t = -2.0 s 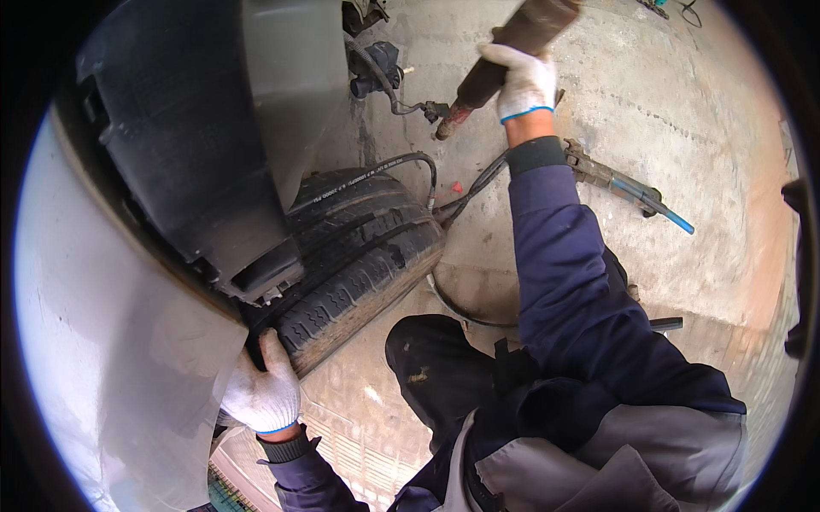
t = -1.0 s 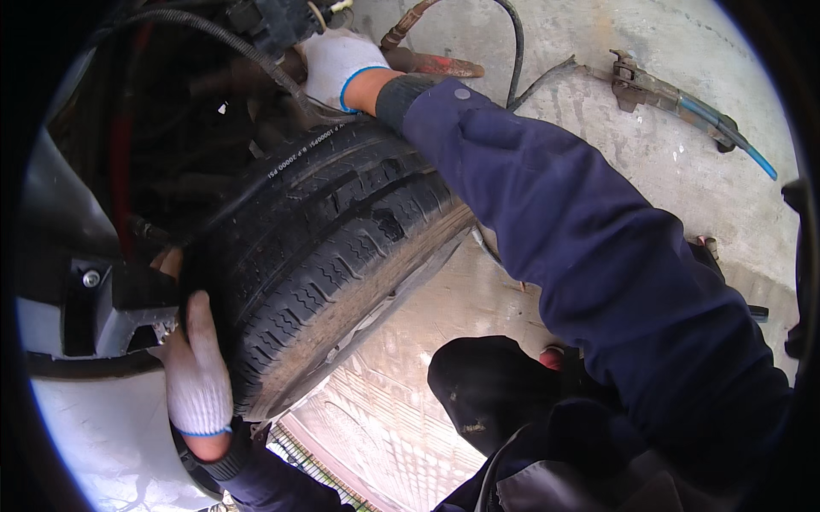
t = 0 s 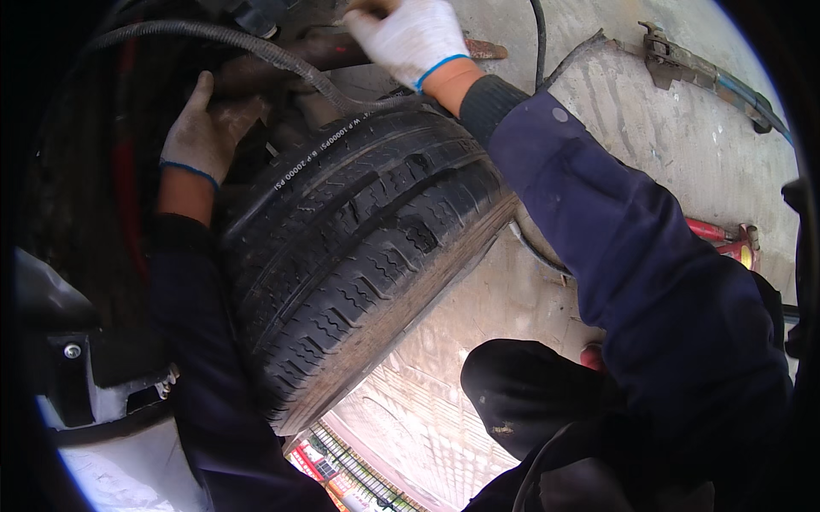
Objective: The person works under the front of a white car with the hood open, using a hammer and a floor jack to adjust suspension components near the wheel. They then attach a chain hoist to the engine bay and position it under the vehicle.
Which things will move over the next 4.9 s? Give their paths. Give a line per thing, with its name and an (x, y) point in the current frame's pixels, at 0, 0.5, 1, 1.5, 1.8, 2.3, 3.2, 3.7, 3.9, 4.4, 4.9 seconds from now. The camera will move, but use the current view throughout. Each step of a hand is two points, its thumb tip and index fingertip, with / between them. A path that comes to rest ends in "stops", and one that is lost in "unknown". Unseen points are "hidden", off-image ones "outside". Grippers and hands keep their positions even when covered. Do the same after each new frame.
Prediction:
rusty hydraulic ram with red tip: (336, 54) (335, 46) (294, 72) (292, 79) (302, 65) (316, 65) (307, 64) (302, 65) (314, 59) (302, 54) (297, 56)
small brown wooden block: hidden hidden hidden hidden hidden hidden (750, 235) (750, 235) (750, 235) (761, 212) (416, 101)
left hand: (212, 74)/(244, 72) (202, 71)/(222, 81) (184, 99)/(199, 97) (188, 100)/(209, 105) (195, 85)/(210, 87) (215, 91)/(206, 89) (192, 83)/(205, 80) (196, 76)/(209, 71) (194, 75)/(210, 73) (182, 68)/(199, 64) (183, 73)/(197, 71)
right hand: (359, 9)/(365, 8) (400, 57)/(410, 41) (335, 75)/(347, 60) (369, 65)/(379, 54) (411, 55)/(419, 48) (525, 56)/(527, 54) unknown

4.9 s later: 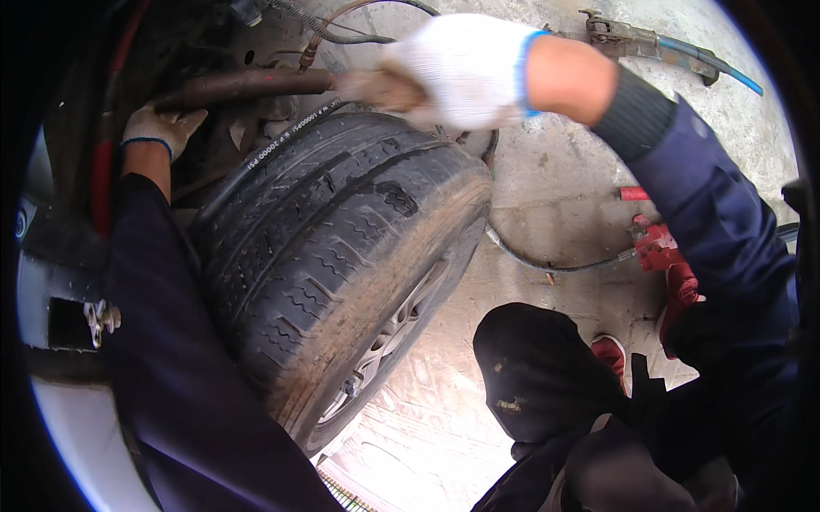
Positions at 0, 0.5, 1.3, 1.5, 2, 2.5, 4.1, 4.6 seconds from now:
rusty hydraulic ram with red tip: (269, 82) (273, 78) (304, 81) (260, 81) (271, 94) (279, 93) stops
small brown wooden block: (384, 90) (303, 80) (202, 85) (322, 63) (533, 82) (600, 131) (615, 185) (615, 185)
left hand: (164, 93)/(176, 95) (193, 120)/(187, 103) (157, 101)/(169, 92) (173, 125)/(190, 110) (177, 97)/(178, 109) (172, 99)/(190, 116) stops
right hand: (411, 105)/(388, 78) (196, 73)/(193, 71) (243, 80)/(247, 70) (348, 61)/(350, 49) (551, 93)/(529, 65) (613, 139)/(610, 131) (690, 70)/(704, 61) (701, 69)/(701, 55)

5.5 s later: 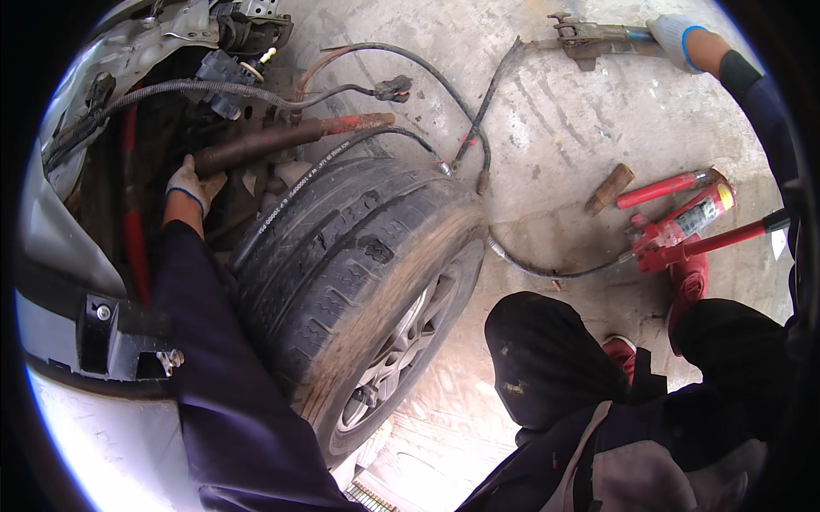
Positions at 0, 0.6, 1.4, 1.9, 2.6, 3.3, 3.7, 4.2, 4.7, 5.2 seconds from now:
hydraulic hand pump with blue handle: (628, 40) (625, 40) (617, 41) (617, 43) (615, 41) (629, 43) (633, 41) (622, 32) (569, 24) (564, 23)
right hand: (660, 44)/(658, 36) (642, 44)/(640, 30) (546, 18)/(548, 8) (541, 20)/(544, 8) (535, 25)/(540, 13) (561, 54)/(576, 62) (607, 21)/(616, 39) (591, 10)/(587, 21) (561, 30)/(573, 21) (538, 4)/outside

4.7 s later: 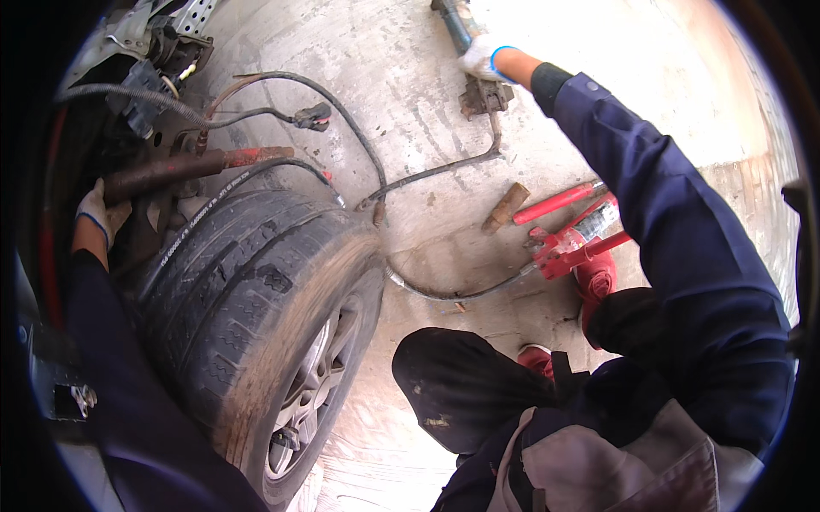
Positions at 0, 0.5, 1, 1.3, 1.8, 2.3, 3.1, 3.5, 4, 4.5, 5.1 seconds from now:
hydraulic hand pump with blue handle: (474, 54) (469, 53) (470, 58) (475, 73) (483, 79) (483, 78) (483, 83) (484, 84) (486, 83) (488, 82) (491, 88)
right hand: (465, 60)/(478, 51) (447, 35)/(460, 21) (448, 29)/(466, 16) (467, 31)/(472, 18) (459, 32)/(469, 20) (459, 33)/(473, 28) (475, 44)/(483, 33) (477, 50)/(486, 40) (476, 50)/(491, 41) (471, 50)/(488, 47) (477, 57)/(488, 46)

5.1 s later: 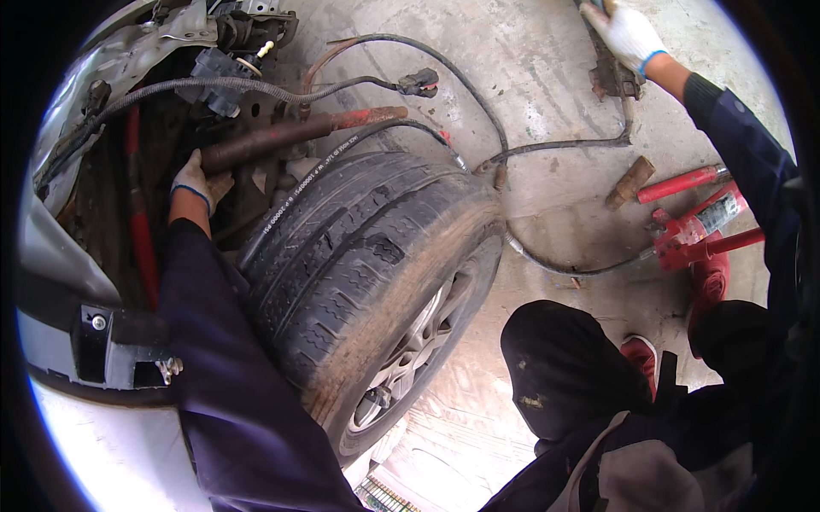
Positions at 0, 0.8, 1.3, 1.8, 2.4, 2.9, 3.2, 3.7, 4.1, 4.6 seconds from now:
hydraulic hand pump with blue handle: (607, 49) (609, 59) (611, 62) (607, 54) (609, 53) (611, 55) (612, 60) stops
right hand: (586, 13)/(595, 3) (583, 5)/(596, 3) (586, 7)/(598, 6) (586, 10)/(595, 8) (587, 14)/(595, 8) (589, 16)/(599, 18) (598, 18)/(603, 13) stops

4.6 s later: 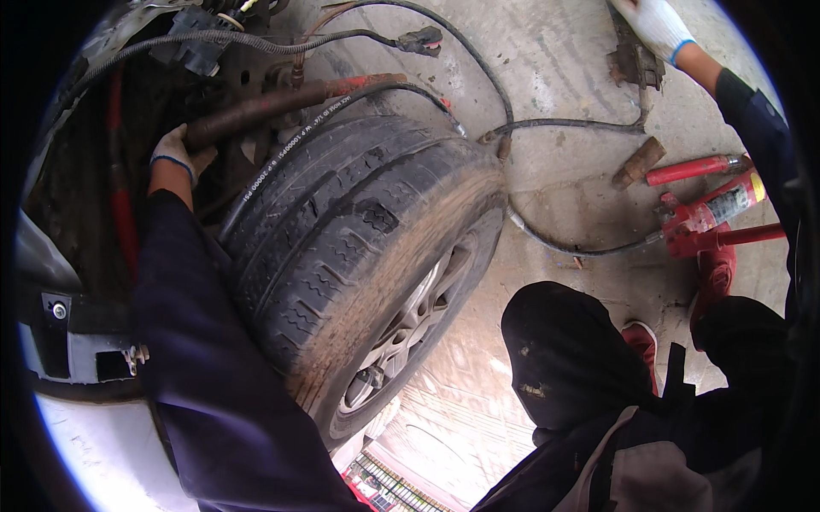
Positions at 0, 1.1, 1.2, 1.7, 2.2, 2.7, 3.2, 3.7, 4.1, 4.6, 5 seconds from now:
left hand: (196, 130)/(197, 126) (202, 135)/(199, 126) (194, 134)/(197, 129) (187, 128)/(196, 130) (187, 129)/(195, 132) (191, 132)/(194, 132) (188, 129)/(194, 131) (193, 131)/(191, 131) (202, 149)/(195, 134) (190, 131)/(195, 129) (199, 145)/(190, 133)

